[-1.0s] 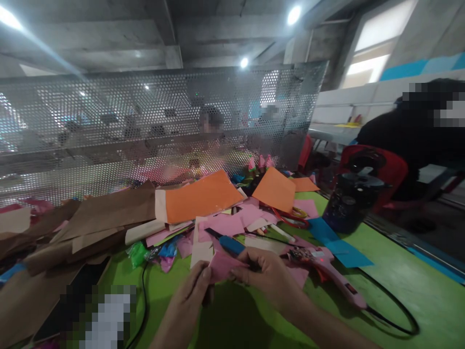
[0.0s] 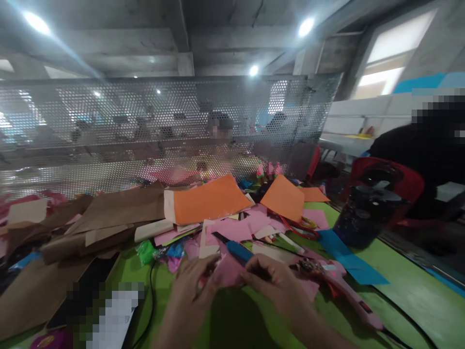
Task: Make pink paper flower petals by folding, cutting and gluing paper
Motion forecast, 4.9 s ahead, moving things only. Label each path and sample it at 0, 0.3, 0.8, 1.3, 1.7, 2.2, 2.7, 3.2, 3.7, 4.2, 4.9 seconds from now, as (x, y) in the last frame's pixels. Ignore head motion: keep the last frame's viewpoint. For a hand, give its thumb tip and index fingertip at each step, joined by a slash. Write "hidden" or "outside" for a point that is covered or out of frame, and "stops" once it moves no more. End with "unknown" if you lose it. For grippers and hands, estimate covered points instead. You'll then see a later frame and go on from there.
folded pink paper: (228, 270) (221, 265) (182, 252) (181, 250) (185, 251) (186, 251) (196, 252) (197, 254) (202, 259) (213, 249) (220, 262)
blue utility knife: (240, 253) (236, 260) (220, 272) (216, 289) stops
red-handled scissors: (299, 226) (299, 226) (299, 226) (299, 226) (299, 226) (299, 226) (299, 226) (286, 220) (294, 251) (233, 256) (238, 263)
left hand: (219, 272)/(221, 260) (215, 262)/(213, 276) (188, 249)/(190, 261) (185, 248)/(187, 262) (186, 252)/(190, 261) (184, 254)/(185, 254) (193, 253)/(194, 263) (195, 253)/(200, 261) (198, 255)/(205, 262) (213, 271)/(218, 241) (220, 269)/(225, 270)
right hand: (239, 273)/(244, 281) (251, 253)/(246, 254) (246, 276)/(233, 260) (237, 255)/(232, 248) (255, 239)/(251, 231) (284, 216)/(282, 209) (290, 225)/(290, 218) (288, 220)/(286, 214) (271, 236)/(263, 230) (220, 257)/(229, 233) (224, 269)/(231, 241)

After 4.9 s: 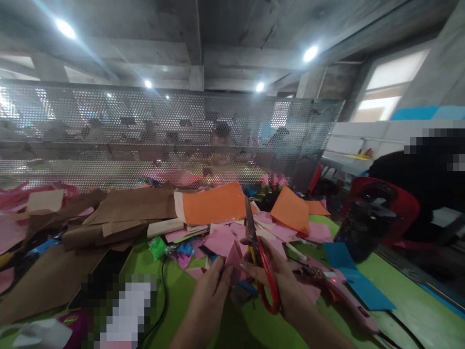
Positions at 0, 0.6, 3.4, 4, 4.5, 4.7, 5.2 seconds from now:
folded pink paper: (234, 260) (234, 253) (202, 241) (209, 246) stops
red-handled scissors: (258, 256) (253, 253) (227, 271) (229, 267) (230, 267) (230, 267) (236, 264)
left hand: (234, 266)/(236, 268) (234, 280)/(239, 281) (204, 241)/(206, 249) (211, 246)/(209, 252) (211, 250)/(208, 256) (211, 248)/(209, 254) (211, 247)/(209, 252)
right hand: (240, 264)/(244, 241) (240, 264)/(245, 241) (229, 277)/(227, 282) (231, 288)/(226, 272) (227, 281)/(234, 285) (227, 280)/(234, 284) (228, 277)/(237, 278)

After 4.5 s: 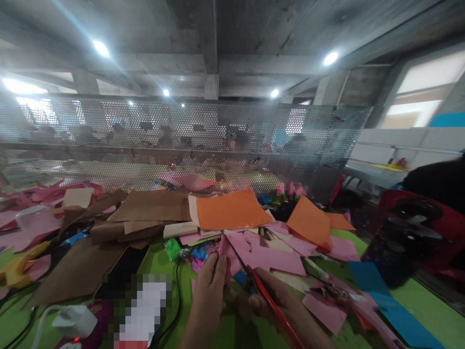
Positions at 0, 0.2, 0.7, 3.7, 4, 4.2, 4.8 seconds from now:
folded pink paper: (227, 254) (227, 254) (227, 254) (222, 257) (221, 257) (224, 256) (220, 262)
red-handled scissors: (254, 276) (254, 276) (259, 274) (249, 277) (250, 277) (253, 277) (284, 241)
left hand: (227, 258)/(223, 264) (227, 256)/(224, 262) (227, 255)/(224, 260) (224, 251)/(225, 262) (224, 250)/(224, 264) (224, 250)/(223, 265) (221, 255)/(216, 254)
right hand: (244, 292)/(250, 296) (244, 291)/(251, 295) (245, 287)/(253, 290) (241, 295)/(242, 295) (240, 294)/(243, 297) (241, 292)/(245, 295) (285, 247)/(283, 240)

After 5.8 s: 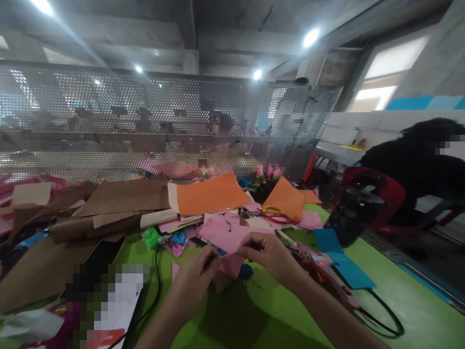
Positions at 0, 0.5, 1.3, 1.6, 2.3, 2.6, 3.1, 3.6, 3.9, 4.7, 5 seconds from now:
folded pink paper: (230, 264) (231, 262) (230, 259) (224, 260) (215, 286) (223, 299) (227, 323) (229, 325) (233, 332) (225, 326) (223, 324)
left hand: (220, 257)/(219, 270) (217, 254)/(212, 264) (210, 246)/(208, 254) (221, 257)/(217, 255) (203, 299)/(214, 305) (189, 323)/(197, 311) outside/(219, 319) (205, 334)/(216, 299) (204, 329)/(216, 324) (200, 331)/(212, 334) (193, 347)/(214, 326)
right hand: (237, 248)/(241, 255) (243, 247)/(245, 254) (242, 247)/(244, 255) (240, 250)/(236, 254) (229, 298)/(226, 306) (242, 297)/(244, 304) (251, 324)/(252, 338) (254, 320)/(252, 339) (256, 312)/(244, 306) outside/(230, 340) (245, 343)/(234, 346)

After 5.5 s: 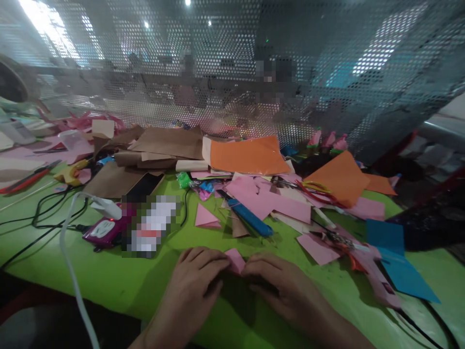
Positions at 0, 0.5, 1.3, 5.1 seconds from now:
folded pink paper: (235, 261) (237, 263) (236, 256) (241, 254)
left hand: (214, 274)/(232, 263) (216, 276)/(232, 266) (226, 246)/(228, 225) (238, 272)/(244, 269)
right hand: (251, 279)/(241, 280) (253, 277)/(247, 280) (252, 284)/(248, 288) unknown

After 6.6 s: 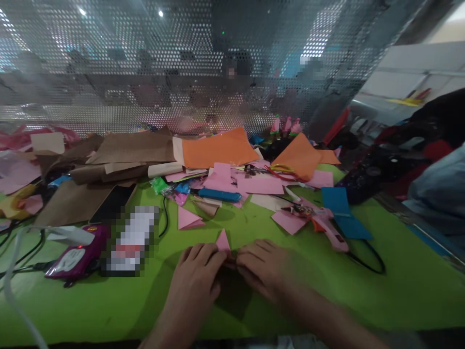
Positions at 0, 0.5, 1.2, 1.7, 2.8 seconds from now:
left hand: (211, 271)/(227, 257) (220, 258)/(229, 260) (219, 257)/(229, 260) (216, 264)/(232, 260) (214, 265)/(230, 258)
right hand: (239, 264)/(238, 268) (243, 255)/(241, 260) (244, 261)/(239, 262) (249, 260)/(243, 263) (245, 263)/(240, 263)

